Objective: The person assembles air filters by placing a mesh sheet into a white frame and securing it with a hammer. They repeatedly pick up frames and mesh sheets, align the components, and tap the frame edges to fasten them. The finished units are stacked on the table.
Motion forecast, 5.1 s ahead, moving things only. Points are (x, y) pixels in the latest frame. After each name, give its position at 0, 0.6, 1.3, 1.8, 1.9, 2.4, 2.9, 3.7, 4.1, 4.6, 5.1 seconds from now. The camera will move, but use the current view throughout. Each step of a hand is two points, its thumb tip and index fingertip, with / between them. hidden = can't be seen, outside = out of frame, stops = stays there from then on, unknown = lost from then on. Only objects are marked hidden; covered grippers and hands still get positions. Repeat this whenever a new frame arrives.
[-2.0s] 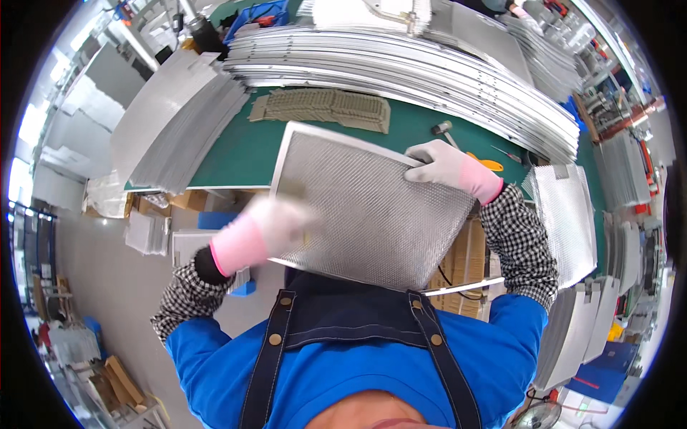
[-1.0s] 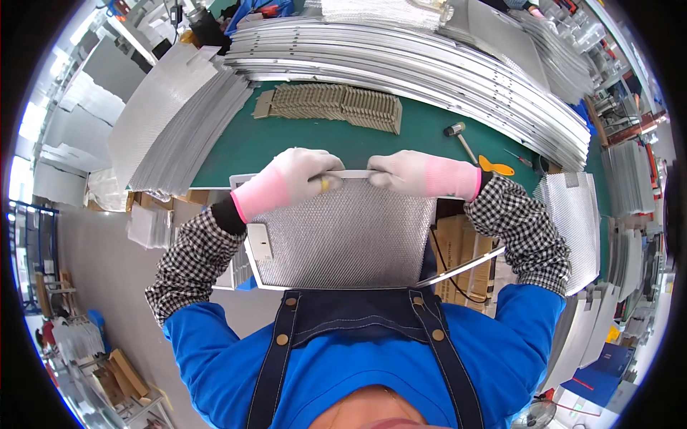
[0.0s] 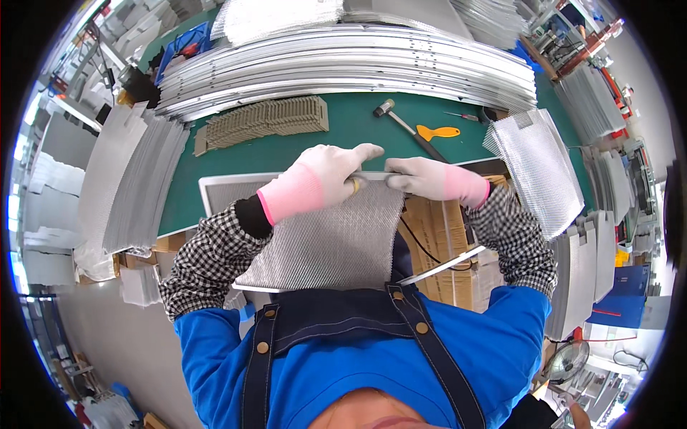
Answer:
white-framed mesh filter: (313, 232) (297, 241) (266, 243) (317, 140) (320, 163) (303, 189) (330, 198) (336, 202) (339, 215) (335, 209) (331, 201)
left hand: (356, 183)/(373, 152) (341, 176)/(345, 158) (224, 175)/(222, 178) (199, 129)/(217, 136) (218, 150)/(234, 161) (300, 126)/(296, 95) (283, 172)/(275, 157) (319, 162)/(286, 122) (324, 200)/(323, 179) (291, 189)/(291, 173) (272, 164)/(268, 160)
right hand: (388, 185)/(391, 185) (361, 186)/(370, 192) (345, 250)/(343, 229) (407, 103)/(401, 90) (400, 108)/(393, 97) (315, 126)/(320, 126) (378, 150)/(380, 140) (339, 161)/(330, 150) (378, 184)/(340, 177) (347, 176)/(319, 164) (299, 167)/(286, 143)

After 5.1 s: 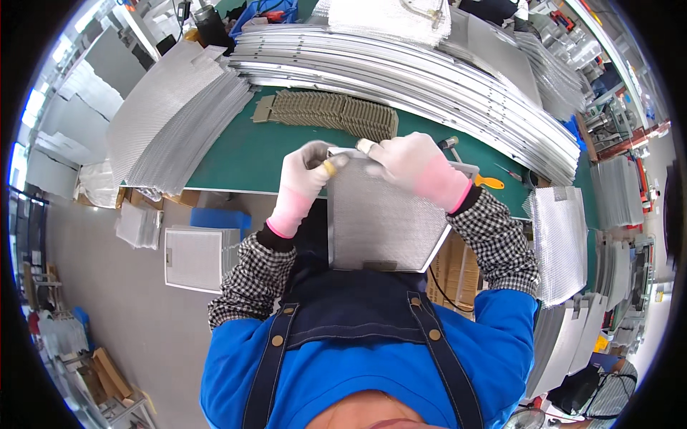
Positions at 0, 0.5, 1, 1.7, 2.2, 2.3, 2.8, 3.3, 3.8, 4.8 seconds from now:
white-framed mesh filter: (386, 214) (389, 204) (303, 116) (296, 112) (292, 109) (294, 106) (289, 113) (295, 117) (302, 109) (299, 116)
small black-handled hammer: (457, 157) (456, 153) (456, 152) (426, 85) (475, 131) (479, 132) (466, 134) (474, 169) stops
orange power driver with grey feeder housing: outside outside outside outside outside outside outside outside (441, 0) (446, 12)
left hand: (343, 160)/(338, 154) (367, 117)/(372, 118) (415, 115)/(411, 96) (409, 104)/(396, 91) (415, 100)/(397, 77) (412, 100)/(393, 75) (400, 104)/(380, 87) (416, 127)/(400, 118) (419, 108)/(416, 89) (421, 123)/(409, 104)
right hand: (369, 172)/(364, 145) (397, 169)/(393, 131) (443, 146)/(446, 145) (452, 101)/(435, 76) (490, 109)/(477, 114) (497, 110)/(478, 119) (449, 131)/(446, 123) outside unknown

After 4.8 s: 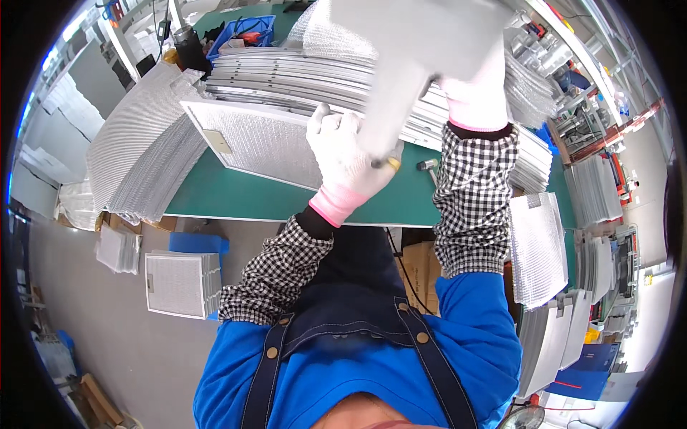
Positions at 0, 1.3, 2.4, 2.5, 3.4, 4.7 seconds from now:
white-framed mesh filter: (277, 145) (346, 217) (348, 226) (348, 226) (343, 244) (80, 287)
orange power driver with grey feeder housing: (419, 48) (352, 79) (347, 96) (343, 94) (442, 167) outside
left hand: (394, 147)/(381, 130) (338, 186)/(332, 170) (325, 199)/(322, 183) (325, 198)/(323, 183) (339, 224)/(347, 208) (116, 328)/(111, 335)
right hand: outside outside outside/(390, 13) outside/(387, 16) (405, 30)/(392, 25) (495, 106)/(504, 110)

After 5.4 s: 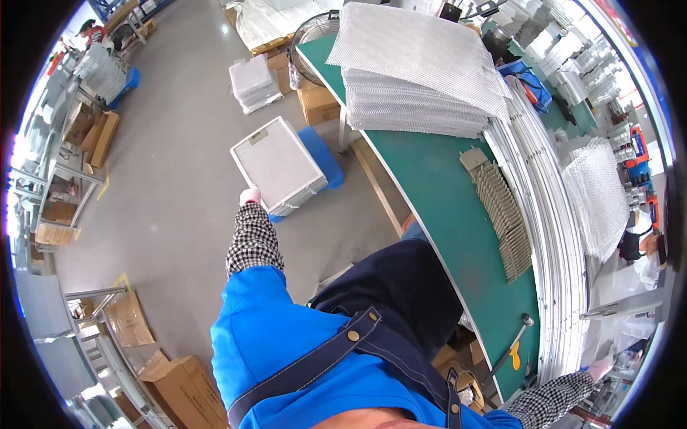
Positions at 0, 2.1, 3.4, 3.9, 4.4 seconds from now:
white-framed mesh filter: (277, 164) (297, 178) stops
notched silver mesh sheet bundle: (419, 54) (446, 255) (437, 269) stops
thin silver mesh sheet: hidden (631, 335) (465, 307) (467, 307) hidden
coarse silver mesh sheet: (596, 193) (596, 193) (594, 191) (603, 161) (455, 283)
left hand: (255, 184)/(254, 194) (524, 198)/(534, 228) (510, 214)/(516, 232) (512, 221)/(516, 238) (501, 198)/(517, 229)
right hand: (614, 344)/(614, 344) (605, 366)/(610, 362) (616, 233)/(623, 238) (612, 230)/(618, 222) (490, 322)/(493, 310)

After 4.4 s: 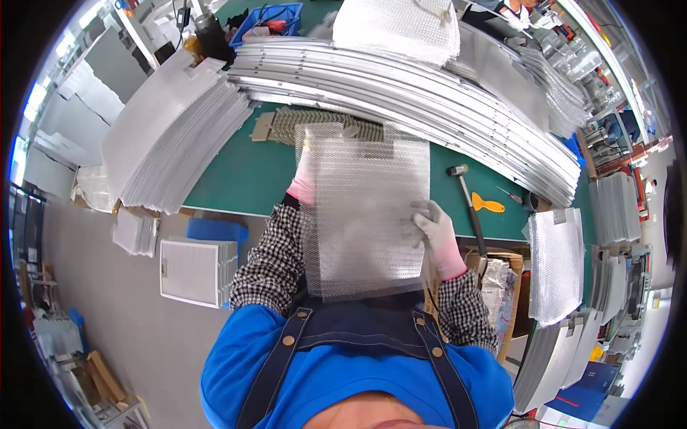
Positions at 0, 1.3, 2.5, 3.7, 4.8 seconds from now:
thin silver mesh sheet: (553, 80) (560, 93) (543, 94) (378, 227) hidden
coarse silver mesh sheet: (557, 263) (557, 263) (557, 263) (557, 263) (634, 259)
right hand: (415, 213)/(412, 200) (527, 110)/(537, 107) (567, 150)/(568, 141) (427, 232)/(423, 220) (613, 290)/(626, 286)

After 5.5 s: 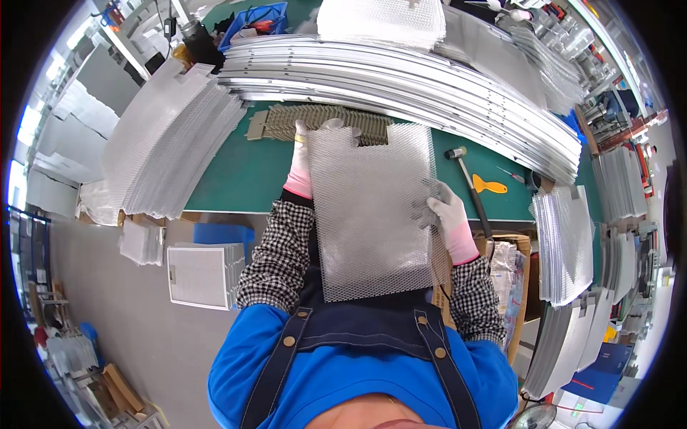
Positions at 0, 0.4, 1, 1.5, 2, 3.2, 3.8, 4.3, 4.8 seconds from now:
notched silver mesh sheet bundle: (374, 212) (367, 197) (372, 230) (389, 244) (385, 233) (385, 232) (383, 227) (379, 216) (373, 210)
beige plastic handle plate: hidden (400, 140) (400, 140) (407, 142) (454, 151) (424, 177) (422, 184) (419, 170) (385, 162)
left hand: (294, 121)/(342, 119) (273, 122)/(334, 111) (323, 207)/(353, 157) (306, 234)/(366, 186) (336, 172)/(366, 157) (376, 191)/(361, 168) (363, 168)/(367, 142) (338, 161)/(341, 141) (316, 155)/(318, 148)
right hand: (429, 200)/(426, 182) (428, 195)/(445, 164) (399, 265)/(397, 255) (383, 155)/(396, 135) (436, 144)/(424, 138) (413, 171)/(406, 169) (417, 182)/(415, 173) (427, 159)/(422, 150) (487, 111)/(485, 105)

